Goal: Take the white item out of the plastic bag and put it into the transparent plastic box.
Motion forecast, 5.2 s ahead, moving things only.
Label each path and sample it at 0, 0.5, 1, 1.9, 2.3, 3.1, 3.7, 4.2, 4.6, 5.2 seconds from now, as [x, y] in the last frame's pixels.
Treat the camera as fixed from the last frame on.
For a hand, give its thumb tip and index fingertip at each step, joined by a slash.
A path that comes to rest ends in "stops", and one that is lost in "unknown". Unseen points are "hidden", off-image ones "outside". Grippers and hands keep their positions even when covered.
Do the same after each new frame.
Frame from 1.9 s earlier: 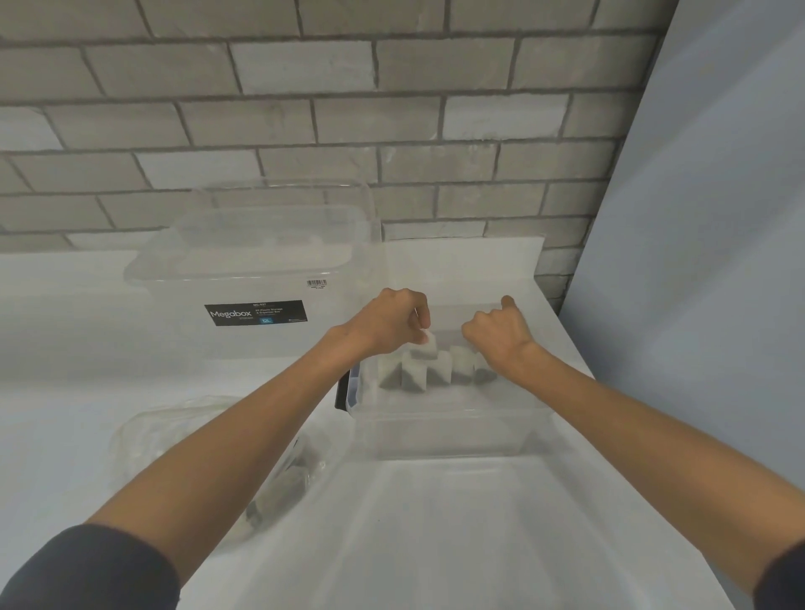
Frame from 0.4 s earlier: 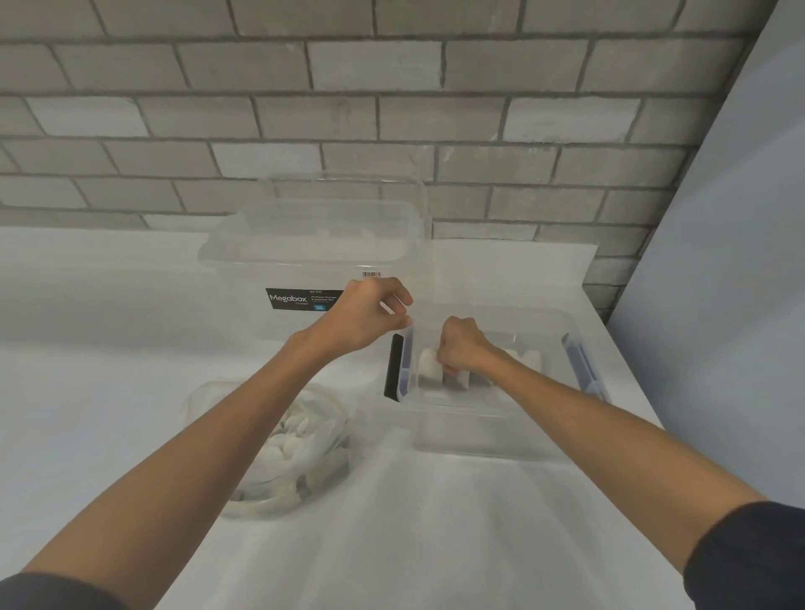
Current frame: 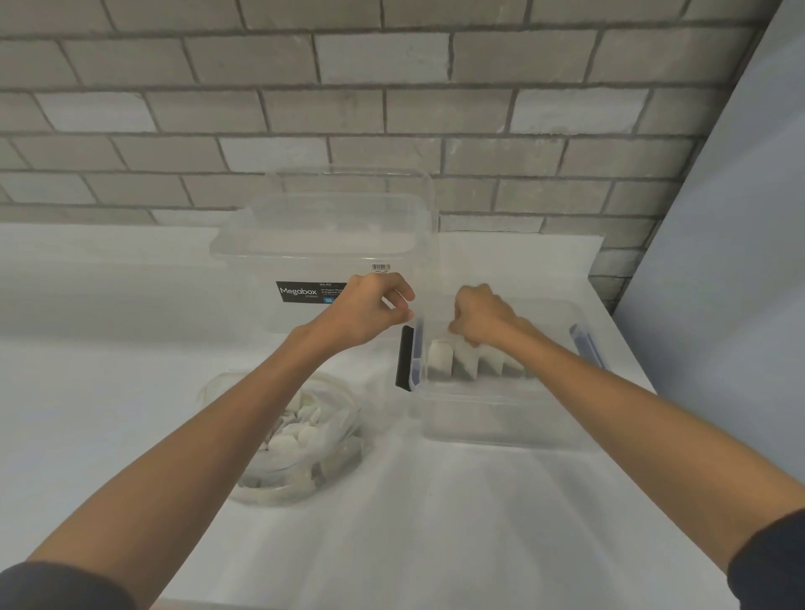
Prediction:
white tea bag: hidden hidden hidden hidden hidden [245, 392] [220, 407] [267, 338] [401, 319] [481, 329]
white tea bag: hidden hidden hidden hidden hidden hidden [267, 434] [302, 316] [420, 293] [531, 325]
left hand: [411, 311]/[414, 303] [311, 340]/[315, 334] [277, 416]/[288, 423] [267, 420]/[273, 432] [282, 431]/[290, 434] [267, 375]/[268, 376] [236, 373]/[236, 359] [286, 314]/[293, 314] [419, 294]/[417, 293] [479, 313]/[483, 317]
right hand: [459, 323]/[463, 323] [339, 319]/[339, 322] [293, 417]/[297, 418] [314, 428]/[304, 420] [315, 430]/[304, 423] [276, 400]/[275, 403] [287, 418]/[282, 421] [339, 322]/[342, 317] [444, 279]/[445, 267] [525, 307]/[525, 308]

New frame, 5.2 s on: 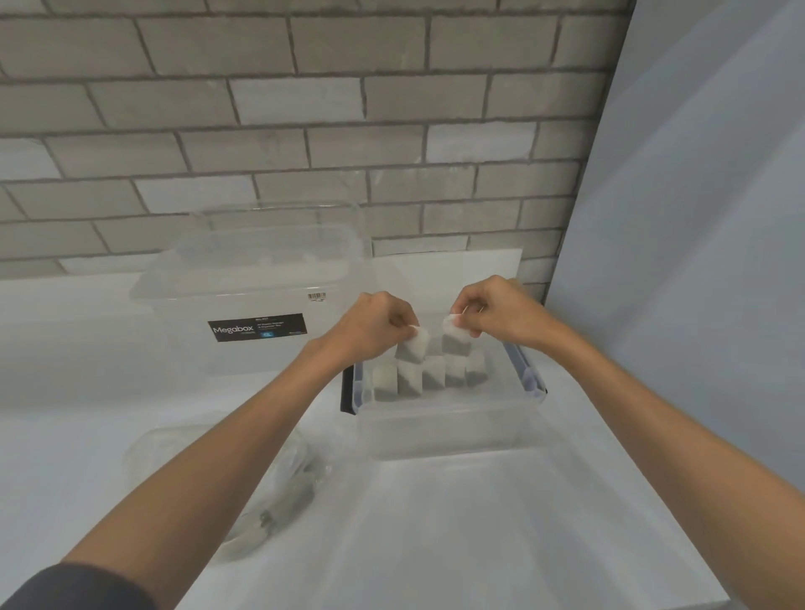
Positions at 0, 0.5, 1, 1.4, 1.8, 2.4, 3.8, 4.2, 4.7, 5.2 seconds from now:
white tea bag: [414, 345] [416, 377] [415, 377] stops
white tea bag: [457, 335] [445, 376] [439, 371] stops
white tea bag: hidden hidden hidden hidden hidden hidden [202, 459] [157, 453] [148, 451] [182, 439]
white tea bag: hidden hidden hidden hidden hidden hidden hidden hidden [223, 454] [195, 391]
left hand: [412, 329]/[416, 333] [404, 359]/[412, 357] [401, 348]/[408, 344] [393, 346]/[401, 342] [406, 330]/[408, 322] [234, 365]/[238, 360] [181, 451]/[187, 450] [147, 433]/[150, 429] [118, 427]/[134, 434] [183, 427]/[179, 433]
right hand: [452, 319]/[452, 320] [452, 352]/[440, 354] [452, 349]/[440, 352] [446, 352]/[443, 350] [436, 324]/[433, 320] [277, 338]/[275, 355] [215, 437]/[207, 441] [226, 478]/[215, 472] [236, 438]/[230, 437] [203, 413]/[198, 418]

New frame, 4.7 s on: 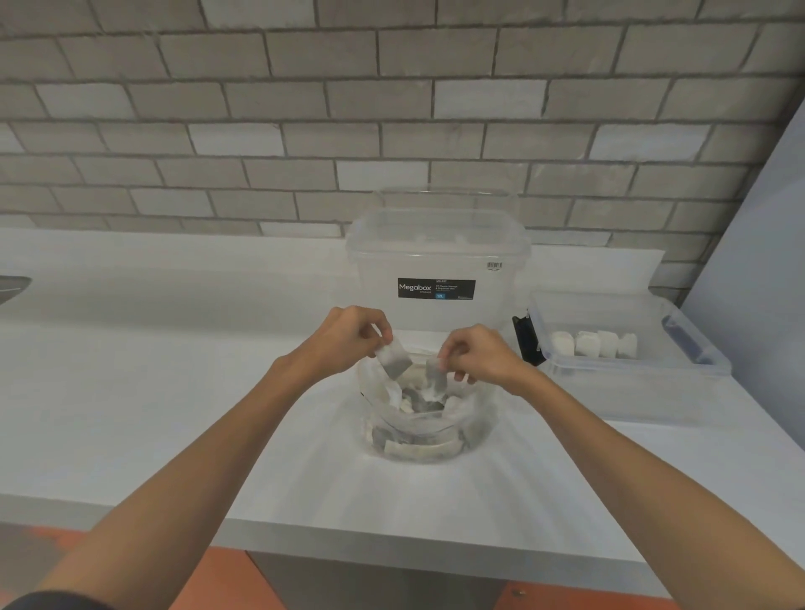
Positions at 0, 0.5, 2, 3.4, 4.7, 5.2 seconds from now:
white tea bag: [394, 360] [432, 351] [594, 291] [594, 352] [591, 353] [588, 348]
white tea bag: [436, 376] [434, 319] [631, 284] [633, 343] [616, 354] [611, 350]
left hand: [373, 338]/[386, 345] [436, 341]/[428, 347] [591, 272]/[592, 274] [590, 333]/[595, 335] [579, 329]/[580, 325] [573, 278]/[575, 272]
right hand: [447, 365]/[444, 363] [438, 337]/[434, 340] [634, 268]/[639, 273] [651, 322]/[629, 326] [632, 329]/[614, 326] [606, 272]/[608, 273]

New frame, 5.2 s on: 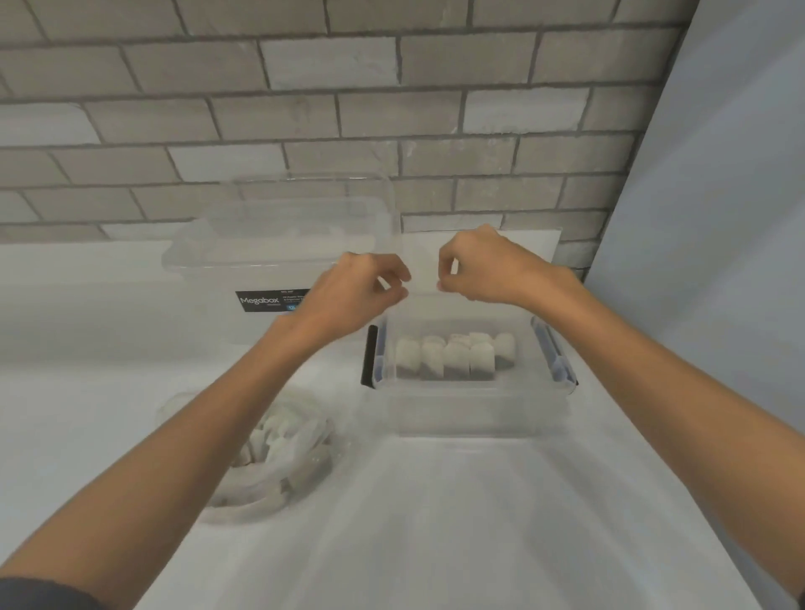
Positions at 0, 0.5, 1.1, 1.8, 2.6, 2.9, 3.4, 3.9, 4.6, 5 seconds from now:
white tea bag: hidden hidden hidden [219, 400] [205, 353] [251, 319] [355, 283] [429, 283] [453, 303] [457, 308]
white tea bag: hidden hidden hidden [242, 389] [244, 333] [284, 307] [368, 260] [468, 272] [508, 352] [505, 354]
left hand: [403, 289]/[408, 281] [238, 382]/[247, 378] [220, 420]/[243, 418] [227, 395]/[229, 397] [193, 335]/[201, 336] [244, 312]/[252, 311] [366, 262]/[365, 267] [435, 272]/[433, 271] [457, 287]/[456, 294] [460, 293]/[461, 298]
right hand: [440, 281]/[446, 280] [267, 376]/[263, 383] [278, 424]/[270, 419] [229, 375]/[227, 371] [251, 331]/[249, 332] [292, 310]/[294, 304] [378, 237]/[371, 231] [475, 252]/[472, 254] [521, 320]/[504, 323] [516, 321]/[500, 326]

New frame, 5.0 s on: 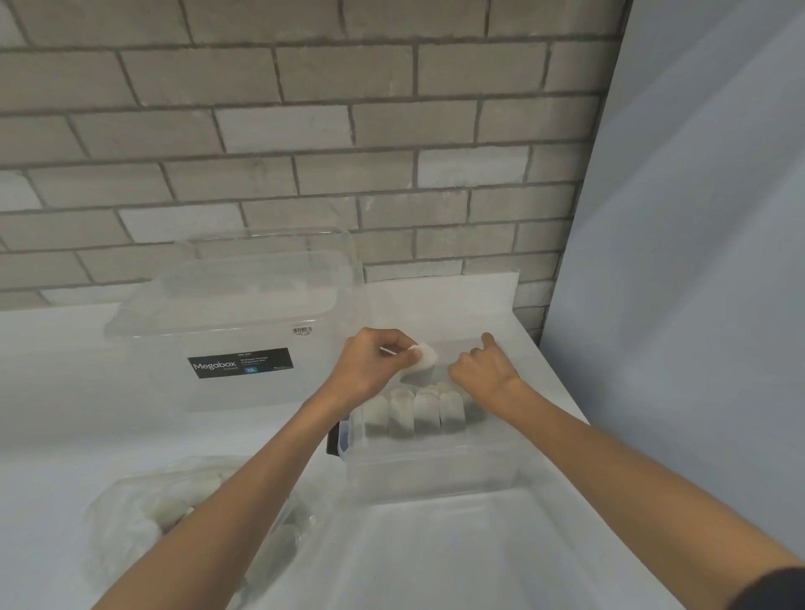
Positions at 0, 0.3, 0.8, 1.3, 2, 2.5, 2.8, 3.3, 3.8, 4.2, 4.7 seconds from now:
white tea bag: [419, 363] [429, 370] [457, 386] hidden hidden hidden hidden hidden hidden hidden hidden
white tea bag: hidden hidden hidden hidden hidden hidden hidden hidden [197, 490] [173, 468] [131, 499]
left hand: [420, 348]/[422, 353] [430, 357]/[432, 361] [450, 380]/[443, 371] [424, 374]/[422, 366] [339, 366]/[345, 351] [171, 456]/[182, 455] [152, 502]/[171, 509] [182, 517]/[208, 502] [172, 490]/[177, 487] [161, 464]/[156, 461] [125, 471]/[140, 465]
right hand: [480, 368]/[466, 374] [477, 350]/[462, 354] [459, 375]/[455, 373] [481, 375]/[466, 380] [387, 336]/[382, 342] [221, 450]/[216, 459] [214, 495]/[208, 499] [218, 521]/[215, 504] [226, 491]/[223, 480] [201, 505]/[199, 500] [182, 528]/[186, 535]

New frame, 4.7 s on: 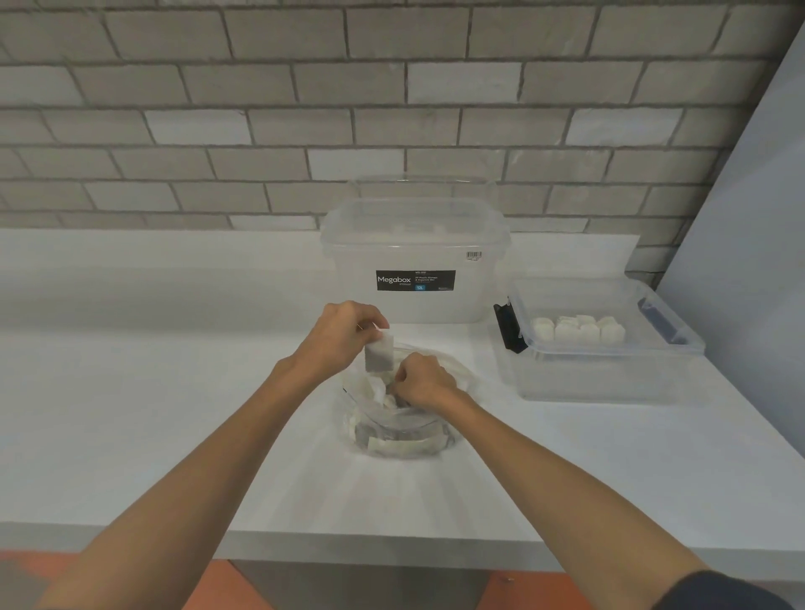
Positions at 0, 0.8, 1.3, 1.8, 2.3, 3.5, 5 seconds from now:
white tea bag: [379, 353] [412, 347] [480, 298] [575, 283] [556, 333] [530, 343] hidden
white tea bag: hidden [428, 320] [498, 270] [621, 274] [594, 331] [549, 339] [566, 332]
left hand: [375, 333]/[384, 331] [422, 334]/[414, 331] [489, 285]/[484, 282] [574, 265]/[579, 256] [550, 311]/[558, 317] [524, 308]/[525, 311] [386, 367]/[379, 360]
right hand: [396, 388]/[401, 392] [437, 323]/[442, 316] [501, 258]/[498, 260] [624, 258]/[618, 260] [607, 311]/[593, 315] [566, 315]/[554, 320] [405, 373]/[411, 378]

